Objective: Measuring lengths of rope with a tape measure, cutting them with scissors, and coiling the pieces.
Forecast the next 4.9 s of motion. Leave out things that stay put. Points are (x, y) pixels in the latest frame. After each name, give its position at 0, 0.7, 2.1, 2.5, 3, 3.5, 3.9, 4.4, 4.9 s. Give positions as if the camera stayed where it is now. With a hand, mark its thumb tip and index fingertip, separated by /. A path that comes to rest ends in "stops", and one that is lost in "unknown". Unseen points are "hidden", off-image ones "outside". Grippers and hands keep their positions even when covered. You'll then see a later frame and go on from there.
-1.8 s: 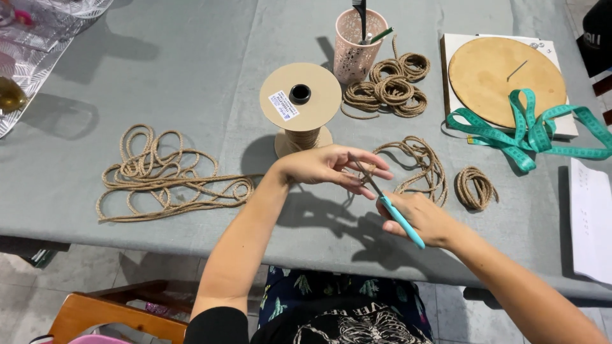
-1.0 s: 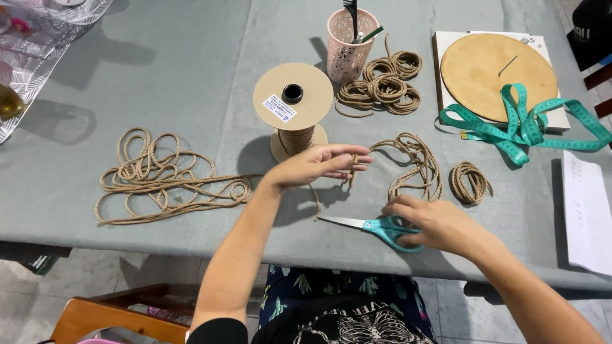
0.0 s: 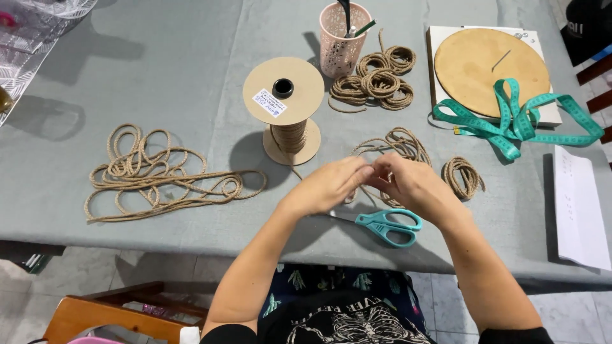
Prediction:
cut length of brown rope: (384, 167) (388, 170) (376, 165) (367, 142) (387, 158) (414, 178) (474, 167) (461, 172) (461, 172)
cut length of brown rope: (406, 145) (406, 145) (406, 145) (406, 145) (406, 145) (406, 145) (406, 145) (406, 145) (370, 165)
left hand: (370, 167)/(368, 179) (377, 176)/(382, 195) (367, 161)/(386, 181) (365, 150)/(381, 164) (378, 164)/(381, 175) (403, 174)/(401, 192) (373, 170)/(381, 157) (308, 204)/(312, 201) (339, 159)/(343, 149)
right hand: (372, 182)/(374, 167) (385, 175)/(380, 173) (382, 164)/(381, 167) (375, 195)/(378, 199) (380, 190)/(381, 188) (416, 182)/(402, 163) (477, 156)/(475, 161) (376, 172)/(380, 160) (359, 163)/(361, 153)

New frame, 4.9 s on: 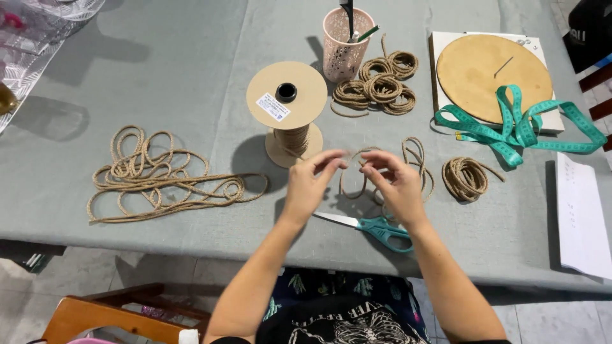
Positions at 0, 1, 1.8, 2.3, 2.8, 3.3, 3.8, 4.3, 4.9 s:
cardboard spool of rope: (288, 111) (288, 111) (298, 107) (321, 116) (305, 110) (302, 119) (290, 104) (312, 113) (302, 118)
cut length of brown rope: (373, 172) (383, 183) (379, 172) (393, 168) (394, 169) (379, 184) (399, 164) (453, 152) (366, 180)
left hand: (341, 165)/(344, 154) (363, 161)/(364, 157) (328, 155)/(319, 156) (322, 150)/(320, 146) (316, 160)/(313, 159) (357, 165)/(350, 166) (334, 153)/(324, 154) (295, 155)/(297, 146) (346, 169)/(341, 171)
right hand: (361, 169)/(362, 159) (352, 170)/(352, 148) (531, 140)/(521, 137) unknown

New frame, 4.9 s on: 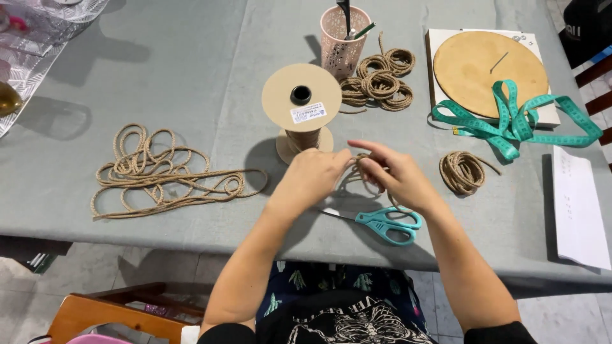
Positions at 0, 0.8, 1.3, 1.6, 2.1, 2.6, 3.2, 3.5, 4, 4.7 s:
teal-handled scissors: (377, 222) (377, 222) (377, 222) (377, 222) (377, 222) (377, 222) (394, 224) (442, 240) (418, 221) (389, 205)
cardboard spool of rope: (302, 111) (329, 102) (317, 104) stops
cut length of brown rope: (365, 170) (451, 151) (427, 171) (401, 167) (399, 148) stops
left hand: (346, 162)/(341, 163) (297, 148)/(296, 156) (327, 190)/(325, 204) (377, 173)/(383, 194) (369, 165)/(378, 154) (361, 172)/(385, 168) (367, 175)/(382, 160) (365, 182)/(383, 167) (365, 190)/(385, 170) (367, 198)/(389, 180)
right hand: (368, 160)/(357, 144) (542, 166)/(518, 177) (489, 145)/(472, 159) (415, 151)/(413, 133) (384, 153)/(394, 169) (393, 215)/(391, 198) (429, 243)/(409, 219) (430, 258)/(442, 248) (409, 233)/(405, 232) (382, 219)/(384, 220)

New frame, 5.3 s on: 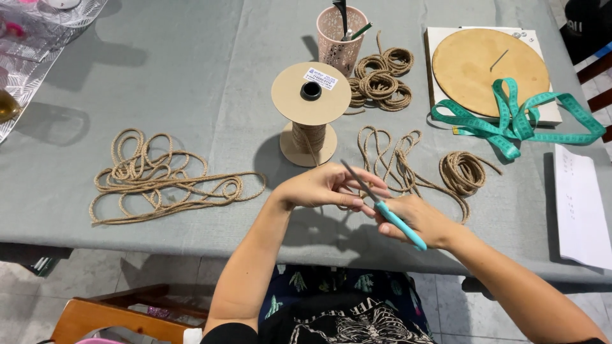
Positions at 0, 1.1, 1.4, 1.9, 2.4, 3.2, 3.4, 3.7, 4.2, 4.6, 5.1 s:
cut length of brown rope: (405, 174) (392, 170) (392, 179) (386, 174) (385, 184) (391, 180) (368, 160) (390, 172) (411, 195) (461, 165) (463, 167)
left hand: (363, 204)/(387, 181) (366, 179)/(377, 191) (375, 176)/(383, 194) (361, 162)/(375, 190) (381, 180)/(385, 201) (376, 177)/(386, 200) (369, 162)/(379, 181) (380, 164)/(393, 191) (412, 172)/(412, 195) (349, 180)/(348, 175) (321, 212)/(309, 210)
right hand: (378, 229)/(386, 226) (387, 180)/(386, 180) (390, 191)/(375, 166) (365, 190)/(367, 189) (382, 190)/(382, 195) (404, 169)/(400, 172) (381, 201)/(384, 207) (391, 180)/(394, 187) (415, 177)/(411, 171) (470, 144)/(476, 150) (347, 165)/(348, 155)

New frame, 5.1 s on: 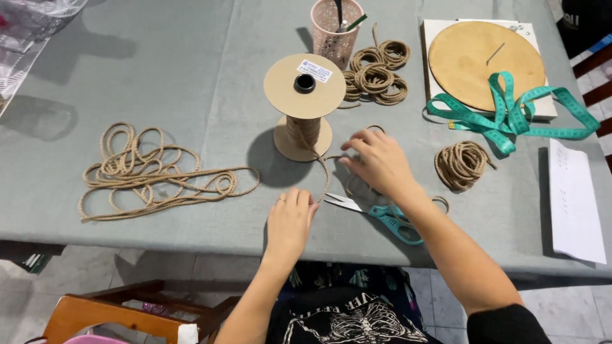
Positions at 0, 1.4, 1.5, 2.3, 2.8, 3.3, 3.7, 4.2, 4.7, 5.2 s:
cardboard spool of rope: (304, 103) (304, 103) (304, 103) (306, 105) (303, 99) (291, 107) (291, 107) (298, 103) (297, 111) (297, 111)
cut length of brown rope: (359, 182) (365, 172) (367, 169) (393, 171) (397, 172) (385, 182) (380, 174) (425, 142) (418, 164) (362, 169)
left hand: (319, 209)/(308, 207) (361, 169)/(360, 163) (363, 171)/(363, 165) (347, 154)/(338, 153) (318, 148)/(311, 145) (338, 157)/(327, 165) (343, 155)/(334, 163) (324, 144)/(315, 145) (314, 154)/(309, 152) (359, 157)/(347, 162)
right hand: (346, 160)/(347, 151) (358, 167)/(367, 153) (356, 172)/(352, 150) (473, 134)/(466, 130) (592, 148)/(592, 136) (451, 167)/(451, 160) (401, 161)/(391, 159) outside/(592, 160) (611, 161)/(606, 156) (372, 145)/(369, 143)

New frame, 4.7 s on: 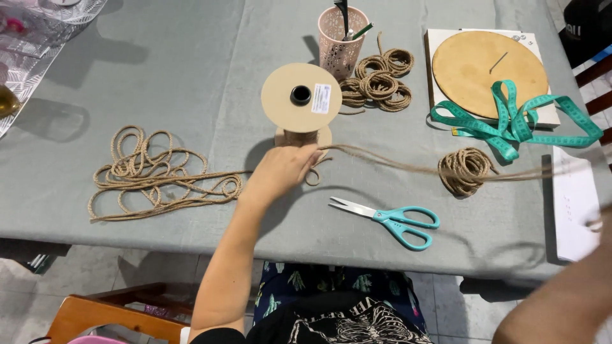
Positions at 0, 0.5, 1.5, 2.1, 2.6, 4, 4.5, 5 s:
teal-handled scissors: (391, 219) (391, 219) (391, 219) (391, 219) (391, 219) (387, 208) (389, 208) (404, 221)
cut length of brown rope: (421, 167) (365, 171) (452, 143) (386, 163) (385, 154) (388, 146) stops
cut length of brown rope: hidden hidden hidden (389, 179) (389, 178) (393, 167) (395, 167) (389, 174)
left hand: (318, 157)/(313, 155) (363, 160)/(351, 165) (325, 164)/(323, 179) (381, 164)/(382, 186) (374, 178)/(383, 177) (363, 186)/(380, 170) (365, 190)/(385, 170) (359, 171)/(369, 166)
right hand: (611, 165)/(607, 160) (376, 149)/(372, 146) (549, 113)/(543, 120) (385, 152)/(373, 158) (383, 150)/(389, 160) (373, 221)/(374, 212) (377, 227)/(385, 219) (429, 242)/(408, 213)

